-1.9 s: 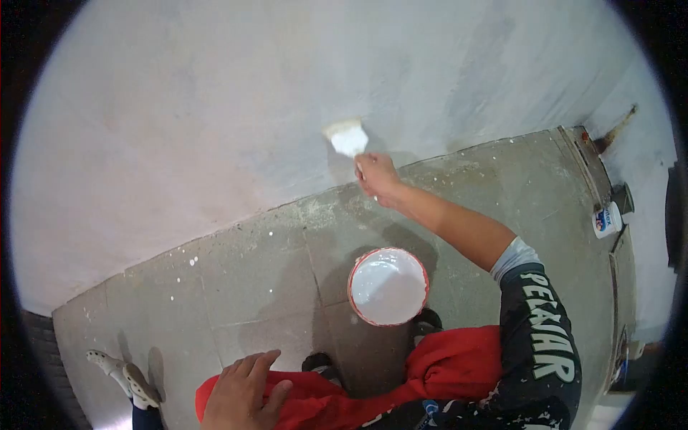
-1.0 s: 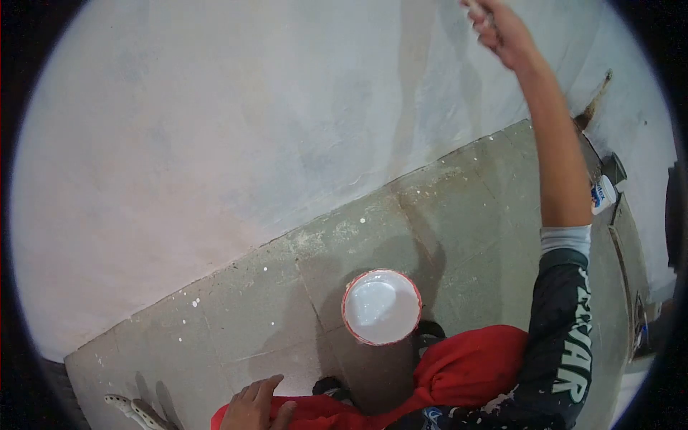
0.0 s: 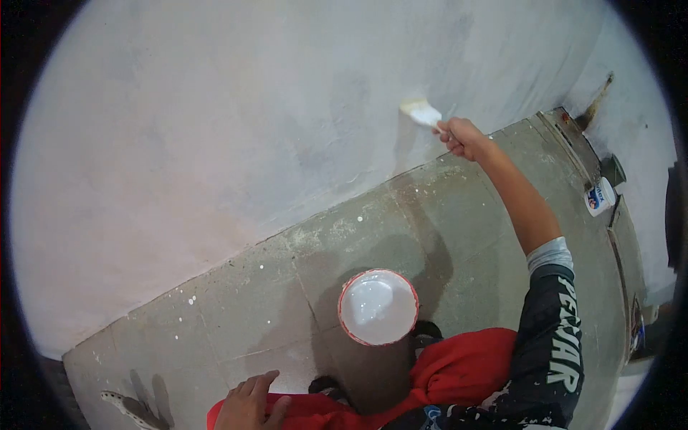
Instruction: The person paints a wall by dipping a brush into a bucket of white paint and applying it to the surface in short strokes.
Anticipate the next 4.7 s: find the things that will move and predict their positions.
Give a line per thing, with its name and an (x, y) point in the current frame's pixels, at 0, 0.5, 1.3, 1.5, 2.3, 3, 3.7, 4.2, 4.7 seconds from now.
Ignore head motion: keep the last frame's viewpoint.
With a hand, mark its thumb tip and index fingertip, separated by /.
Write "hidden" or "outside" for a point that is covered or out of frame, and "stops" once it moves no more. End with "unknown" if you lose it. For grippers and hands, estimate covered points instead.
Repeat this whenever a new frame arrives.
white paint brush: (427, 116) (444, 12) (393, 62) (380, 163) (348, 167) (377, 308) (365, 299) (363, 300) (385, 301)
right hand: (437, 121)/(437, 129) (456, 28)/(444, 36) (404, 83)/(401, 90) (386, 163)/(389, 176) (357, 173)/(359, 185) (400, 294)/(388, 295) (383, 308)/(378, 304) (382, 301)/(379, 299) (406, 289)/(412, 296)

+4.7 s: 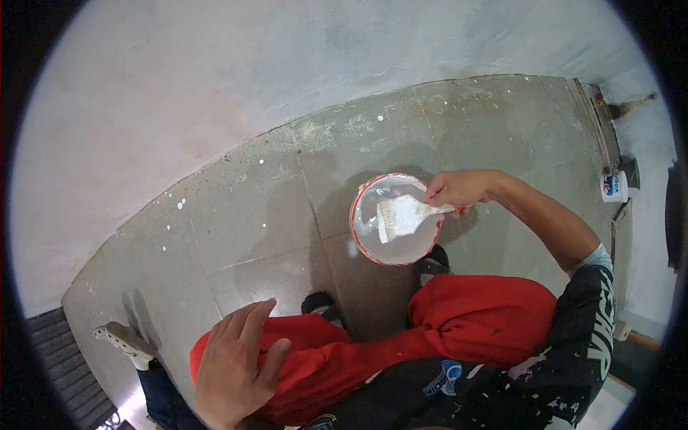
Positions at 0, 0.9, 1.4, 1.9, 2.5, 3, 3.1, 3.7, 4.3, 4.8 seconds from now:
white paint brush: (409, 214) (426, 213) (423, 209) (429, 207) (427, 209) (451, 147) (468, 119) hidden hidden hidden
left hand: (282, 342)/(268, 303) (303, 254)/(295, 242) (299, 245)/(291, 233) (296, 243)/(287, 230) (297, 243)/(289, 233) (301, 239)/(294, 228) (306, 241)/(298, 230) (329, 256)/(317, 251) (334, 245)/(321, 242) (336, 249)/(325, 244)
right hand: (434, 205)/(439, 215) (458, 198)/(455, 211) (457, 197)/(459, 209) (454, 195)/(452, 207) (452, 196)/(456, 208) (488, 153)/(485, 170) (508, 138)/(499, 156) unknown

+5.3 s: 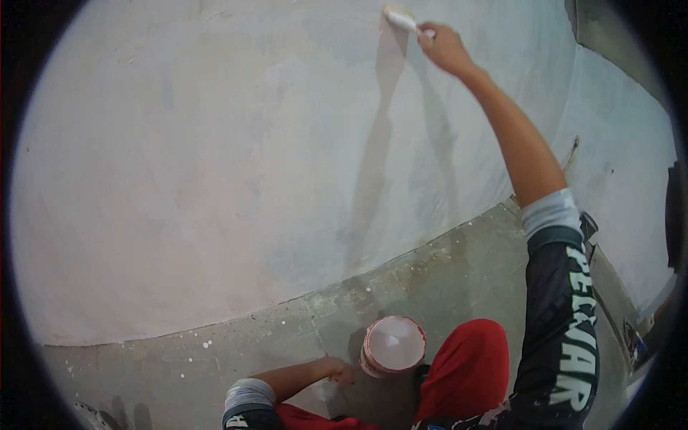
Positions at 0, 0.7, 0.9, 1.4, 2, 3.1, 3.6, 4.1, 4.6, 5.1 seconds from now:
white paint brush: (403, 21) outside (380, 55) outside (350, 48) outside (311, 65) outside (260, 14) (280, 35)
left hand: (345, 381)/(334, 380) (350, 383)/(335, 383) (349, 383)/(334, 382) (351, 385)/(341, 383) (356, 385)/(349, 387) (348, 391)/(342, 382) (352, 390)/(341, 386) (351, 391)/(339, 390) (354, 385)/(346, 382) (349, 394)/(339, 392)
right hand: (417, 31)/(419, 25) outside (395, 66)/(397, 60) (396, 5)/(400, 3) (375, 47)/(379, 40) (344, 18)/(346, 16) (335, 49)/(336, 48) outside outside (300, 36)/(302, 27)

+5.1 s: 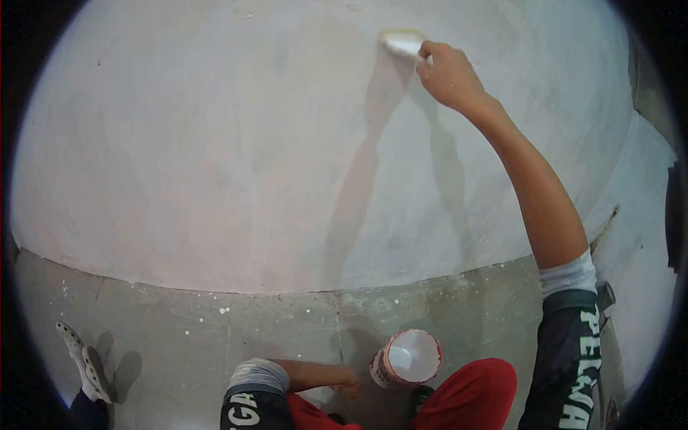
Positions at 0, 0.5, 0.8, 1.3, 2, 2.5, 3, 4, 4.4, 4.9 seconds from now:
white paint brush: (406, 46) (446, 290) (437, 322) (398, 328) (393, 340) (383, 339) (362, 318) (331, 365) (337, 369) (334, 359)
red and white paint bucket: (407, 359) (407, 359) (407, 359) (380, 363) (352, 373) (343, 375) stops
left hand: (351, 394)/(342, 390) (358, 393)/(346, 389) (362, 370)/(358, 381) (346, 337)/(343, 352) (320, 364)/(315, 359) (270, 390)/(266, 385) outside outside stops
right hand: (425, 54)/(426, 46) (456, 304)/(452, 302) (438, 332)/(432, 334) (400, 339)/(392, 344) (391, 353)/(384, 358) (382, 353)/(379, 362) (376, 336)/(387, 333) (345, 377)/(342, 371) (348, 379)/(347, 377) (345, 371)/(346, 368)

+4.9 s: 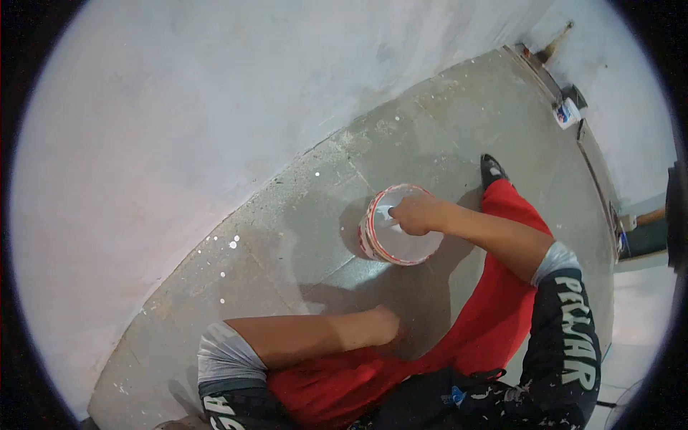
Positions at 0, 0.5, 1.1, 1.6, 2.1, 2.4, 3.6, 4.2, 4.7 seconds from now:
white paint brush: (387, 213) (426, 210) (478, 129) hidden hidden hidden hidden hidden hidden
left hand: (390, 342)/(391, 335) (393, 341)/(395, 334) (386, 347)/(394, 339) (381, 329)/(382, 323) (379, 320)/(381, 317) (376, 332)/(379, 325) (374, 329)/(375, 321) (376, 338)/(379, 327) (377, 342)/(378, 331)
right hand: (407, 219)/(404, 216) (451, 195)/(454, 200) (513, 140)/(501, 148) unknown

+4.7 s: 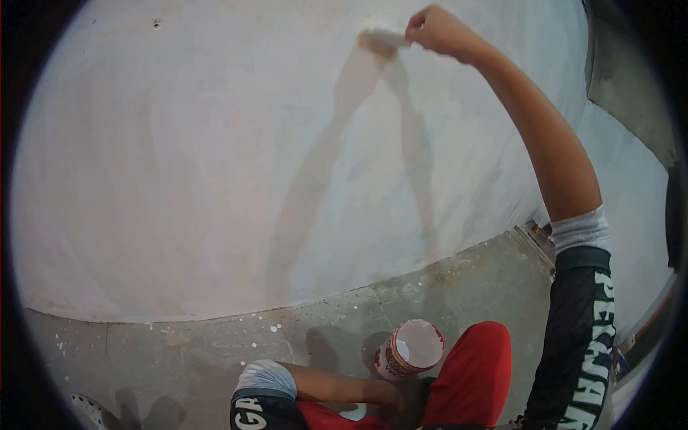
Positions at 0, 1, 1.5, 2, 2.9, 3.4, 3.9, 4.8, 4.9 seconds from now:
white paint brush: (386, 41) (353, 50) (333, 57) hidden hidden (334, 68) (403, 252) (410, 333) (410, 337)
right hand: (412, 30)/(414, 35) outside (362, 41)/(369, 44) outside unknown

